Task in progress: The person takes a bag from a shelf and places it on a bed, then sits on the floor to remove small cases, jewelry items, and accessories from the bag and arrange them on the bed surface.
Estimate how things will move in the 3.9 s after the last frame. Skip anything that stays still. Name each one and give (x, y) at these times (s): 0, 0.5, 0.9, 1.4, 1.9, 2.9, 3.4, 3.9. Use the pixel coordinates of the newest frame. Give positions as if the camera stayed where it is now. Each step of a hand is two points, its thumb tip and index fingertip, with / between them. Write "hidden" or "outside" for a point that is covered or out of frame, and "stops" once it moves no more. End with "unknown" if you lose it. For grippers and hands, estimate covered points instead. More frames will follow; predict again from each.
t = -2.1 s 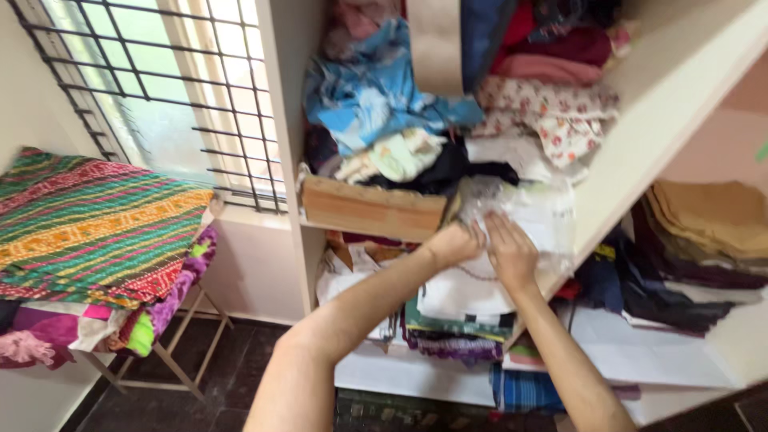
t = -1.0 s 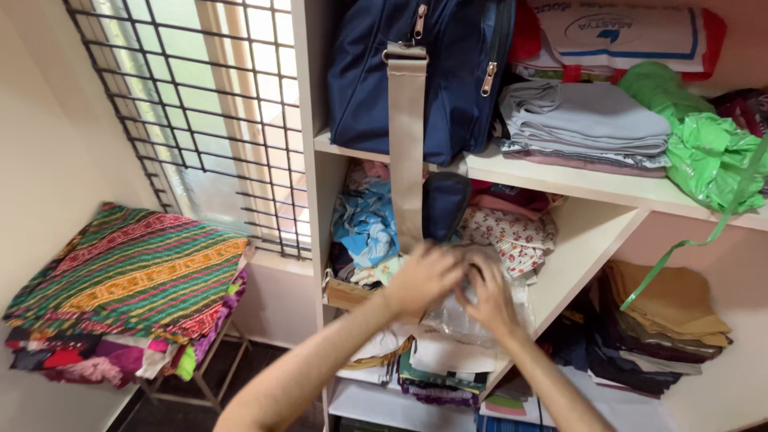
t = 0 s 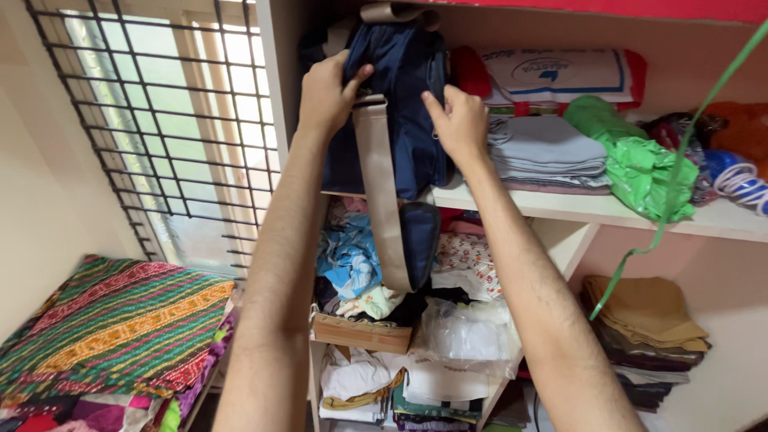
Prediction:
navy blue duffel bag: (384, 114) (377, 131) (389, 147) (362, 172) (366, 158) (389, 170) (389, 164) (362, 191)
left hand: (374, 65)/(355, 69) (365, 83)/(345, 88) (385, 113)/(356, 119) (349, 152)/(288, 159) (389, 56)/(330, 18) (390, 68)/(355, 58) (391, 92)/(367, 57) (339, 179)/(325, 140)
right hand: (424, 94)/(447, 116) (424, 115)/(448, 138) (447, 140)/(477, 163) (430, 192)/(455, 209) (415, 221)/(441, 242) (478, 164)/(489, 164) (433, 143)/(444, 157) (396, 217)/(407, 230)

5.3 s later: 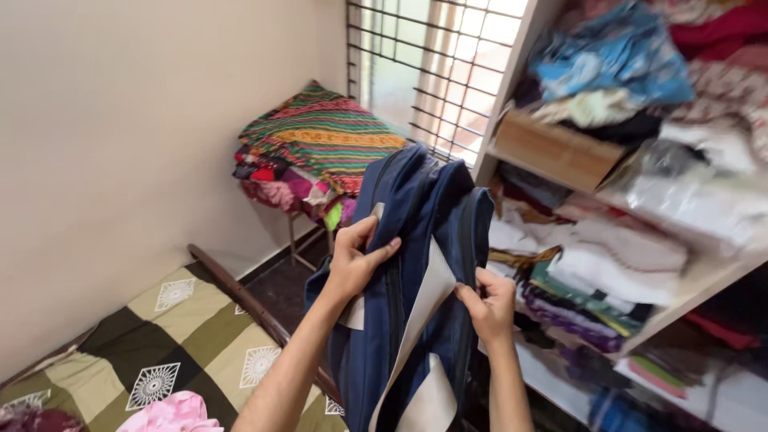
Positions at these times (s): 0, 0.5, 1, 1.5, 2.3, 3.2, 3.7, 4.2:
navy blue duffel bag: (414, 288) (203, 387) outside outside outside outside stops
white charger with cable: hidden outside outside outside outside outside outside (81, 431)
left hand: (399, 238)/(382, 237) (171, 300)/(168, 284) outside outside outside outside outside outside/(135, 415)
right hand: (457, 284)/(467, 296) (256, 322)/(261, 331) outside outside outside outside outside (148, 398)/(167, 379)

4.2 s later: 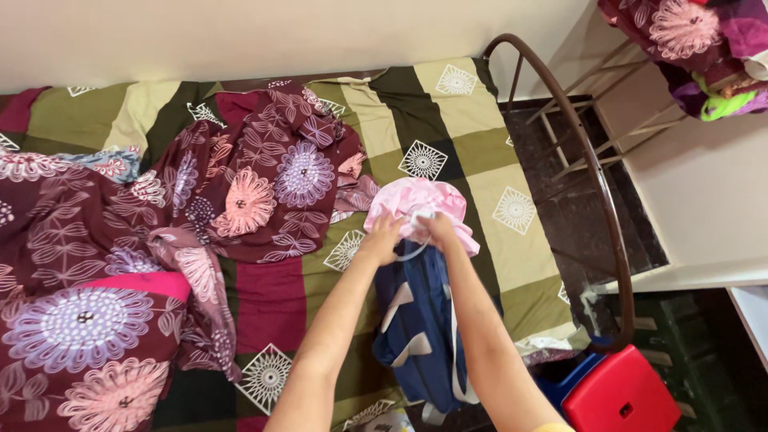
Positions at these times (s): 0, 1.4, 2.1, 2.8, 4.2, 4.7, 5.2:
navy blue duffel bag: (422, 324) (430, 354) (451, 391) (445, 387) (432, 372) (426, 350) (447, 367)
white charger with cable: (420, 226) (501, 188) stops
left hand: (392, 257)/(401, 217) (474, 276)/(450, 253) (453, 354)/(487, 331) (437, 319)/(461, 321) (381, 318)/(392, 310) (417, 281)/(431, 248) (423, 292)/(429, 269)
right hand: (417, 211)/(428, 200) (433, 371)/(448, 344) (463, 400)/(497, 398) (456, 431)/(461, 425) (409, 429)/(421, 416) outside/(477, 426) outside

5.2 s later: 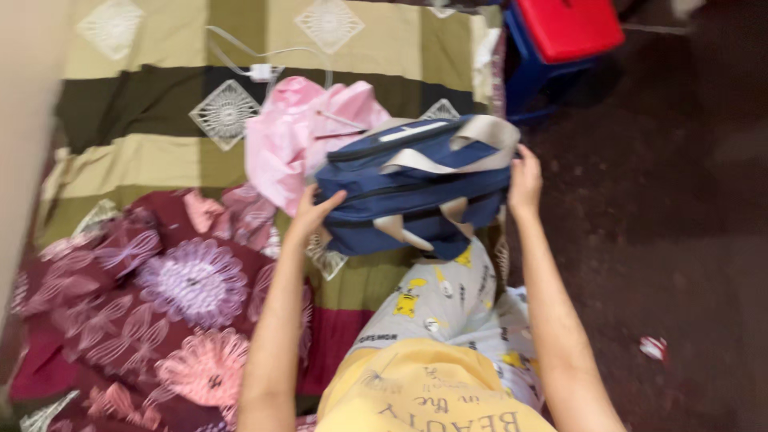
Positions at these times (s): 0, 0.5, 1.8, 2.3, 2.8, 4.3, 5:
brown wallet case: hidden hidden hidden hidden (393, 194) (340, 131) (263, 269)
left hand: (342, 195)/(320, 185) (333, 202)/(304, 189) (344, 148)/(355, 154) (347, 147)/(356, 149) (360, 145)/(361, 137) (330, 161)/(303, 145) (258, 267)/(226, 260)
right hand: (516, 160)/(519, 145) (506, 157)/(500, 151) (387, 185)/(394, 188) (321, 219)/(326, 219) (430, 203)/(436, 198) (445, 198)/(454, 156) (430, 175)/(462, 147)

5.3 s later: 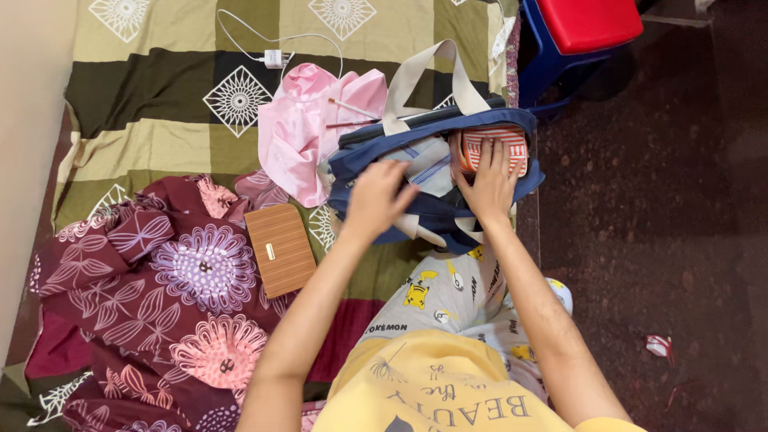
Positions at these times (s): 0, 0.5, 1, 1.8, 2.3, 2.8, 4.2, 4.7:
navy blue duffel bag: (432, 174) (429, 171) (423, 172) (423, 172) (423, 172) (423, 172) (421, 166) (437, 143)
white handkerchief with blue stripes: (426, 164) (412, 183) (391, 202) (307, 224) stops
orange striped makeup pouch: (493, 151) (488, 150) (488, 150) (477, 148) (413, 200) (400, 190) (343, 258) (340, 243)
left hand: (412, 189)/(404, 168) (417, 242)/(408, 226) (420, 219)/(409, 208) (313, 223)/(267, 202) (371, 210)/(369, 180) (378, 224)/(356, 177) (306, 284)/(312, 223) (310, 266)/(318, 220)
right hand: (455, 170)/(489, 140) (415, 197)/(428, 162) (417, 222)/(404, 197) (449, 163)/(456, 155) (417, 248)/(411, 237) (438, 216)/(441, 211) (384, 148)/(371, 120) (446, 85)/(437, 75)

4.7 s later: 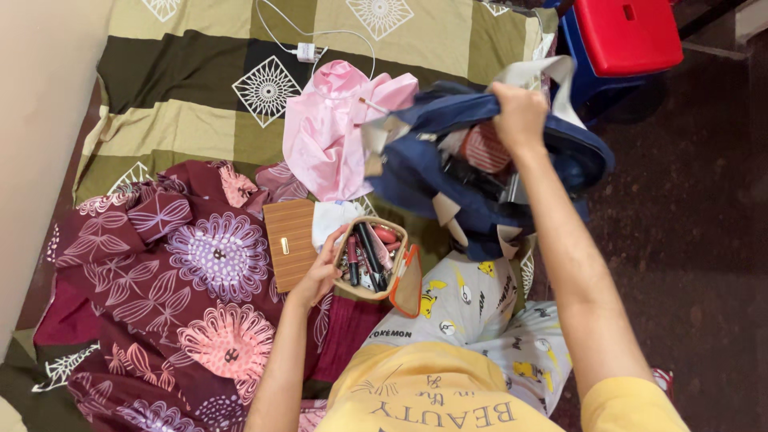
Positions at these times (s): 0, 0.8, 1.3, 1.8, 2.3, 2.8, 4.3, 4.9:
navy blue duffel bag: (486, 168) (504, 161) (506, 160) (502, 160) (500, 155) (490, 151) (496, 155) (496, 155)
orange striped makeup pouch: (372, 259) (394, 229) stops
thin makeup brushes: (372, 108) (372, 108) (367, 128) (358, 134) (361, 150) (351, 184) (374, 213) (374, 214)
left hand: (336, 276)/(347, 228) (380, 231)/(378, 217) (394, 135)/(394, 121) (373, 141)/(373, 133) (371, 157)/(366, 158) (357, 213)/(367, 219) (397, 254)/(397, 247) (389, 247)/(395, 237)
right hand: (498, 106)/(491, 95) (450, 166)/(453, 136) (443, 168)/(453, 145) (442, 170)/(451, 146) (437, 164)/(450, 141) (423, 186)/(427, 155) (397, 212)/(391, 200) (418, 201)/(418, 198)

